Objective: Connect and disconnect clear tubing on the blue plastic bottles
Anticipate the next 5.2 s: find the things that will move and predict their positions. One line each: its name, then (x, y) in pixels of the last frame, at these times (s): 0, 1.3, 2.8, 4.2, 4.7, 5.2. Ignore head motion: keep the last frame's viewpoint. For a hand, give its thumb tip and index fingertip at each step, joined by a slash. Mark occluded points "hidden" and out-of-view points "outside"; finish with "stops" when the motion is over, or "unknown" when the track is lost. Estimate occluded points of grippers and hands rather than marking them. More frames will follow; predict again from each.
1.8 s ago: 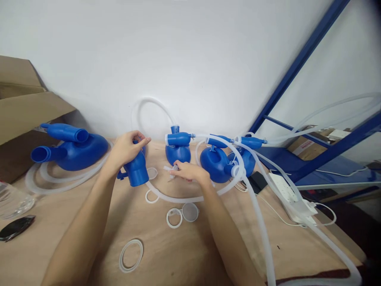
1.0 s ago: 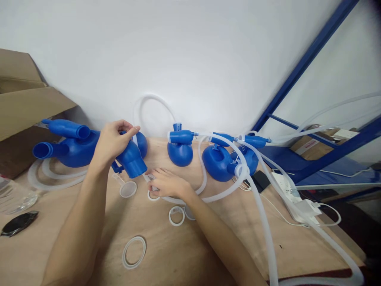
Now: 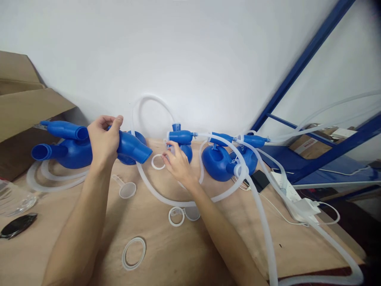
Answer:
blue funnel attachment with handle: (131, 147) (187, 145) (170, 169) stops
blue plastic bottle: (129, 158) (129, 158) (129, 158) (100, 150) (123, 146) (129, 166)
small white sealing ring: (158, 161) (197, 145) hidden (180, 170) stops
small white sealing ring: (176, 216) (176, 216) (176, 216) (176, 216) (172, 223) (156, 218)
clear corrugated tube with cap: (201, 173) (181, 168) (182, 163) (191, 166) (186, 181) (186, 181)
left hand: (122, 115)/(119, 122) (174, 139)/(164, 135) (177, 166)/(169, 164) (99, 119)/(80, 103) (73, 105)/(81, 103) unknown
right hand: (163, 155)/(161, 155) (201, 138)/(185, 127) (185, 142)/(184, 132) (157, 231)/(143, 202) (170, 229)/(164, 219) (160, 224)/(151, 229)

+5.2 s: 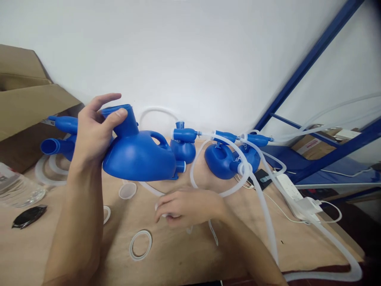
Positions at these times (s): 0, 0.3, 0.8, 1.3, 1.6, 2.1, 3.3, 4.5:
blue plastic bottle: (142, 165) (146, 178) (167, 192) (170, 191) (173, 184) (176, 192) (201, 172) (210, 156)
small white sealing ring: (162, 212) (189, 138) (183, 144) (183, 141) (179, 135) (179, 135) (200, 134) (221, 124)
clear lid with tab: (127, 190) (127, 190) (127, 190) (127, 190) (127, 190) (127, 190) (127, 190) (127, 177)
right hand: (167, 217)/(158, 222) (197, 150)/(185, 124) (190, 160)/(178, 140) (183, 159)/(186, 123) (173, 174)/(186, 117) (171, 157)/(178, 127) (192, 152)/(198, 125) (207, 143)/(235, 103)

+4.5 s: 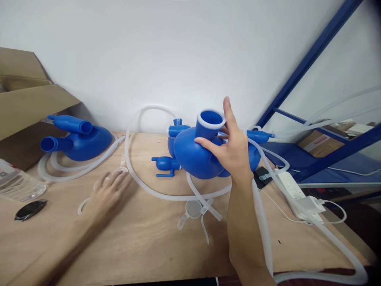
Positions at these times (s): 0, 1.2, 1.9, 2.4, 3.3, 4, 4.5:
blue plastic bottle: (201, 153) (195, 175) (190, 183) stops
small white sealing ring: (211, 119) (172, 146) (161, 161) (159, 165) hidden hidden hidden
clear corrugated tube with cap: (201, 199) hidden (171, 147) (168, 146) stops
right hand: (196, 139)/(224, 95) (173, 163)/(177, 144) (163, 174)/(169, 164) (183, 177)/(185, 172) (186, 175)/(186, 174) (176, 166)/(188, 171) (175, 166)/(188, 170)

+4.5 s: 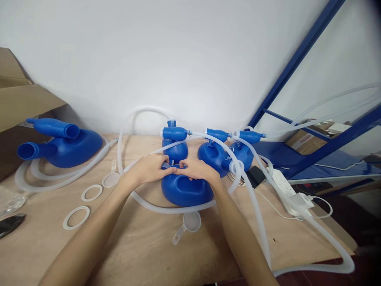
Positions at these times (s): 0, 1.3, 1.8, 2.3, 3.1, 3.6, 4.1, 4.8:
blue plastic bottle: (187, 188) (197, 183) (179, 190) (185, 190) (196, 188) (193, 187) (190, 175) (187, 175)
clear corrugated tube with cap: (161, 150) (110, 138) hidden hidden (167, 185) (154, 182) (163, 210) (161, 184)
left hand: (174, 166)/(167, 168) (116, 125)/(114, 124) unknown
right hand: (170, 170)/(184, 173) (190, 168)/(189, 160) (175, 179)/(170, 164) (179, 172)/(174, 155) (188, 148)/(192, 146) (187, 150)/(186, 145) (195, 118)/(197, 114) (188, 127)/(190, 113)

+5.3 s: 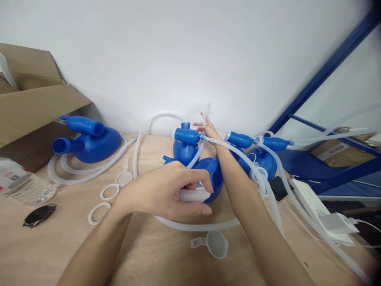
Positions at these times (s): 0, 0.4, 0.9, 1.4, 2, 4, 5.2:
clear corrugated tube with cap: (190, 195) (163, 199) (160, 197) (148, 189) (124, 167) (109, 161) (71, 109)
blue funnel attachment with handle: (187, 137) (186, 137) (183, 138) (181, 140) (157, 157) stops
left hand: (208, 214)/(205, 200) (201, 179)/(199, 164) (188, 156)/(189, 154) (174, 162)/(175, 160) (139, 170)/(138, 161) unknown
right hand: (198, 128)/(200, 113) (212, 118)/(210, 115) (216, 121)/(209, 123) (198, 149)/(198, 145) (203, 145)/(200, 142) (198, 155)/(190, 149) (201, 151)/(200, 150)

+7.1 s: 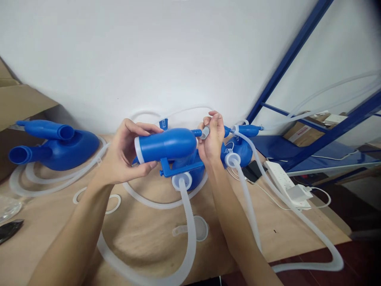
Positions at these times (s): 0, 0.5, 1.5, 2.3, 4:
blue funnel attachment with handle: (168, 146) (174, 149) (155, 151) (143, 142) (122, 152)
small white sealing ring: (139, 150) (150, 162) (115, 158) (104, 139) hidden
clear corrugated tube with cap: (122, 266) (124, 263) (110, 256) (107, 224) (106, 223)
left hand: (160, 165)/(147, 139) (169, 165)/(172, 141) (138, 142)/(157, 148) (123, 143)/(137, 127) (98, 161)/(110, 135)
right hand: (218, 108)/(210, 115) (212, 111)/(209, 122) (190, 125)/(196, 145) (185, 143)/(180, 137) (176, 142)/(172, 135)

